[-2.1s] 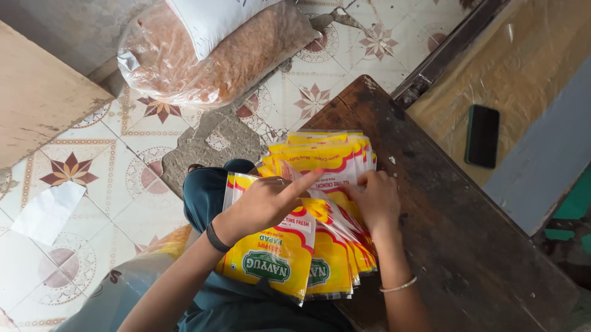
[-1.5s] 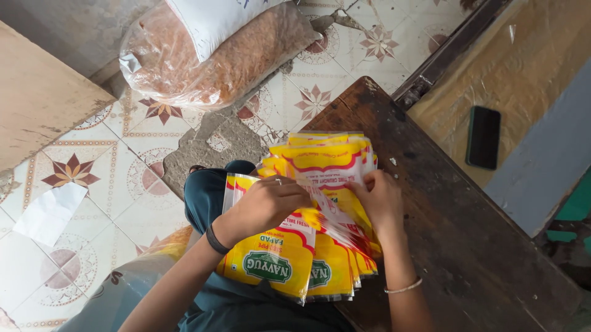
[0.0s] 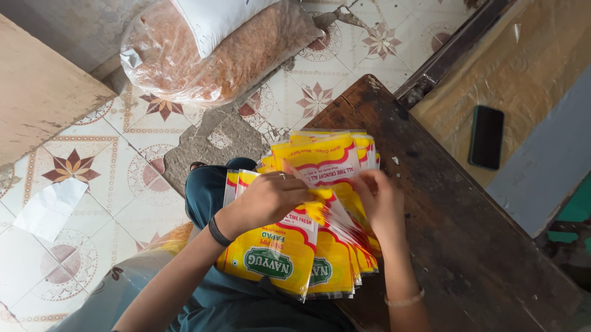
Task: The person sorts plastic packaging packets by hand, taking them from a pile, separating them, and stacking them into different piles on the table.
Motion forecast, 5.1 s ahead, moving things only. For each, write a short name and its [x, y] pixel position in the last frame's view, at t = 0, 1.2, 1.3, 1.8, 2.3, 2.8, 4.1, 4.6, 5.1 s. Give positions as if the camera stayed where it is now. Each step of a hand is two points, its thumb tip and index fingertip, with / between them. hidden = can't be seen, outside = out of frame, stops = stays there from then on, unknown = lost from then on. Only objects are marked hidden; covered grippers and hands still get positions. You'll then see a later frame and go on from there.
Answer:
bunch of yellow papad packets: [284, 238] [284, 235] [283, 234] [283, 232] [283, 234] [283, 231] [313, 246] outside [437, 260]
left hand: [299, 205]/[315, 196] [290, 200]/[302, 194] [296, 200]/[310, 196] [297, 189]/[310, 180] [299, 195]/[307, 174] [311, 192]/[314, 182] [293, 232]/[260, 195] [383, 305]/[391, 276] [422, 272]/[405, 217]
right hand: [355, 182]/[359, 179] [347, 210]/[339, 190] [345, 205]/[338, 191] [337, 208]/[333, 202] [336, 191]/[339, 185] [323, 227]/[329, 196] [330, 255]/[337, 225] [403, 286]/[409, 257] [452, 271]/[456, 263]

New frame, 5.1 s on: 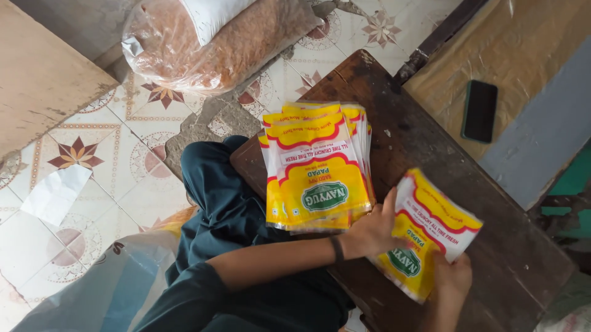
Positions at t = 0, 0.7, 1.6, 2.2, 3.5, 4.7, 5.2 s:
bunch of yellow papad packets: hidden [325, 175] [277, 205] [290, 191] stops
left hand: [408, 244]/[392, 193] [290, 193]/[279, 166] [305, 171]/[312, 162] [313, 161]/[316, 151] [290, 186]/[306, 178] [295, 165]/[304, 155] [296, 172]/[309, 147]
right hand: [440, 247]/[444, 240] [353, 166]/[363, 164] [362, 169]/[370, 162] [340, 178]/[347, 175] [344, 183]/[338, 176] [331, 180]/[335, 178] [353, 161]/[364, 158]

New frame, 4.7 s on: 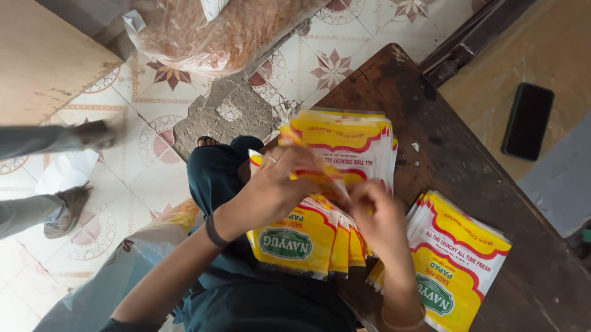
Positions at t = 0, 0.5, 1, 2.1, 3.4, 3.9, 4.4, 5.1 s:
left hand: [310, 197]/[321, 187] [311, 200]/[326, 171] [307, 198]/[321, 194] [296, 204]/[320, 199] [306, 203]/[328, 192] [304, 196]/[318, 189] stops
right hand: [349, 200]/[353, 196] [375, 174]/[388, 172] [365, 205]/[368, 200] [375, 178]/[377, 175] [374, 172]/[378, 169] [363, 199]/[359, 193] [372, 201]/[369, 183] [359, 210]/[348, 192]

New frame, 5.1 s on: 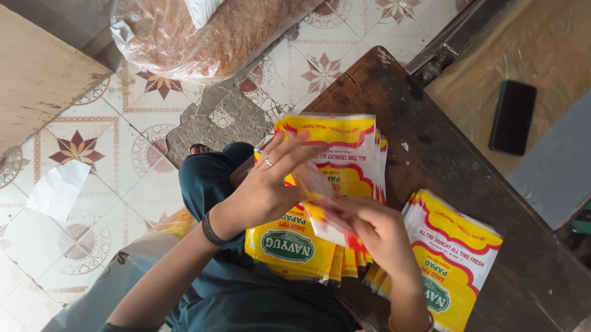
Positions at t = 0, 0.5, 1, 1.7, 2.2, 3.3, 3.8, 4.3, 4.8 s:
bunch of yellow papad packets: [302, 223] [301, 222] [302, 225] [302, 218] [423, 245] [450, 269] stops
bunch of yellow papad packets: hidden hidden hidden hidden hidden [305, 218] [316, 206] [310, 207] [303, 192]
left hand: [302, 199]/[313, 192] [296, 201]/[308, 195] [302, 199]/[318, 175] [318, 184]/[327, 173] [368, 219]/[375, 184] [312, 177]/[323, 162] [320, 177]/[330, 170] [311, 172]/[322, 164] [278, 186]/[281, 154]
right hand: [353, 210]/[342, 192] [361, 207]/[356, 197] [367, 171]/[379, 170] [351, 209]/[347, 182] [462, 264]/[474, 234] [366, 188]/[381, 182] [358, 198]/[359, 188] [350, 176]/[383, 159] [330, 193]/[330, 175]

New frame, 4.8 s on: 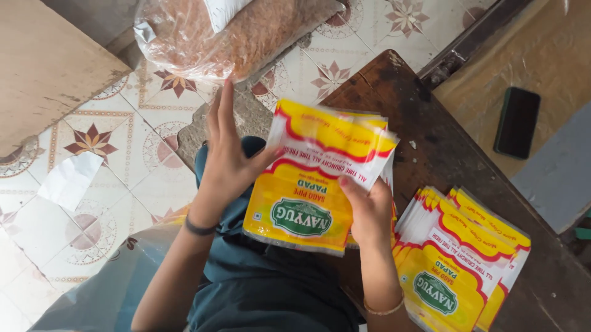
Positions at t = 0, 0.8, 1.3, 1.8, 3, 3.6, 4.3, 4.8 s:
bunch of yellow papad packets: [314, 180] [229, 161] [236, 166] [241, 164] [261, 164] [257, 158] [247, 160] [247, 160]
left hand: [294, 167]/[299, 135] [199, 176]/[191, 153] [217, 175]/[205, 148] [224, 167]/[213, 137] [266, 181]/[261, 158] [260, 176]/[255, 153] [237, 167]/[229, 139] [248, 166]/[236, 130]
right hand: [340, 180]/[340, 165] [294, 189]/[319, 160] [288, 186]/[310, 159] [293, 180]/[313, 160] [277, 195]/[287, 172] [260, 206]/[274, 178] [281, 201]/[293, 171] [279, 202]/[293, 172]

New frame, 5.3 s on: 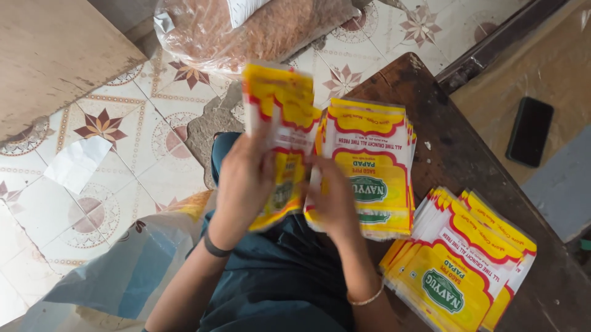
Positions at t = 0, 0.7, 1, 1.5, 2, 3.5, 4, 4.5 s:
bunch of yellow papad packets: [277, 146] [267, 142] [279, 148] [271, 160] [275, 172] [483, 249] [465, 256] [465, 256]
yellow papad packet: hidden hidden hidden hidden hidden [368, 174] [352, 184] [264, 129]
left hand: [268, 153]/[272, 116] [257, 152]/[274, 125] [277, 154]/[283, 134] [252, 156]/[262, 137] [254, 170]/[254, 137] [438, 234]/[447, 199] [310, 177]/[305, 158] [237, 155]/[249, 126]
right hand: [297, 192]/[313, 165] [341, 167]/[354, 162] [296, 198]/[303, 168] [348, 170]/[356, 166] [328, 170]/[335, 168] [499, 269]/[508, 262] [351, 199]/[362, 181] [345, 176]/[355, 162]

